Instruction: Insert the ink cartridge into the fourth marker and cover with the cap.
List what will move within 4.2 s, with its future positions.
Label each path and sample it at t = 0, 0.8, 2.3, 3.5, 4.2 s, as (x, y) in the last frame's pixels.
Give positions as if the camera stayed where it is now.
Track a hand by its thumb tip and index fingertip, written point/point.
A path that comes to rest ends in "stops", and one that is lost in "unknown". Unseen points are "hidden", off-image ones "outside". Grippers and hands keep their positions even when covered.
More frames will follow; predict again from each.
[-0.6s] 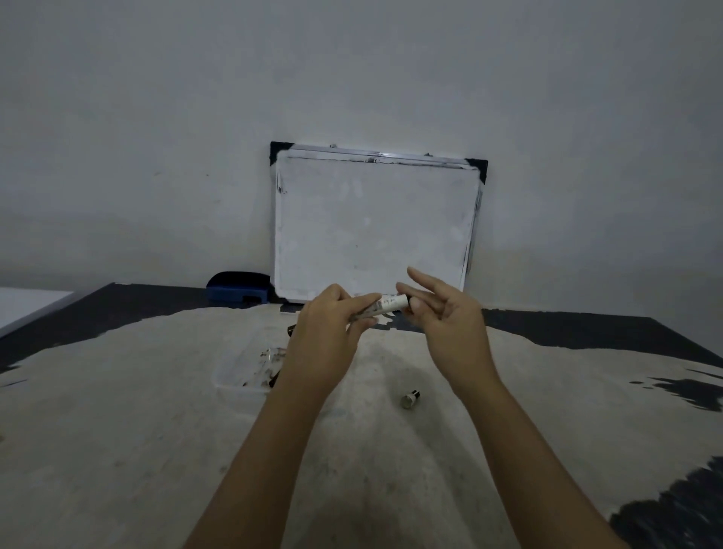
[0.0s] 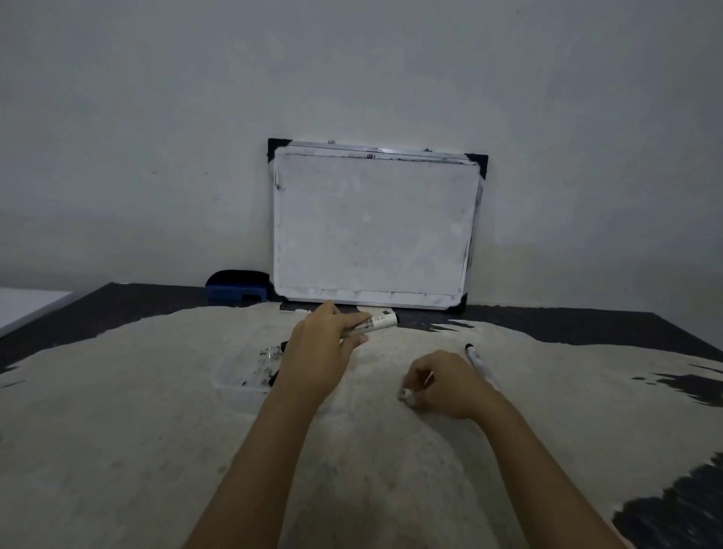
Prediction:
white marker with black cap: (364, 324) (377, 328) (429, 322) (452, 358) (448, 350)
small white marker end cap: (407, 395) (415, 311) (432, 277) (443, 338) (443, 338)
clear plastic container with ink cartridges: (251, 376) (251, 376) (276, 380) (269, 372) (269, 372)
left hand: (366, 325)/(369, 297) (386, 328)/(392, 300) (390, 326)/(378, 312) (337, 367)/(363, 341) (358, 343)/(353, 312)
right hand: (407, 397)/(401, 389) (416, 308)/(415, 310) (421, 329)/(420, 342) (463, 367)/(471, 357) (435, 358)/(462, 329)

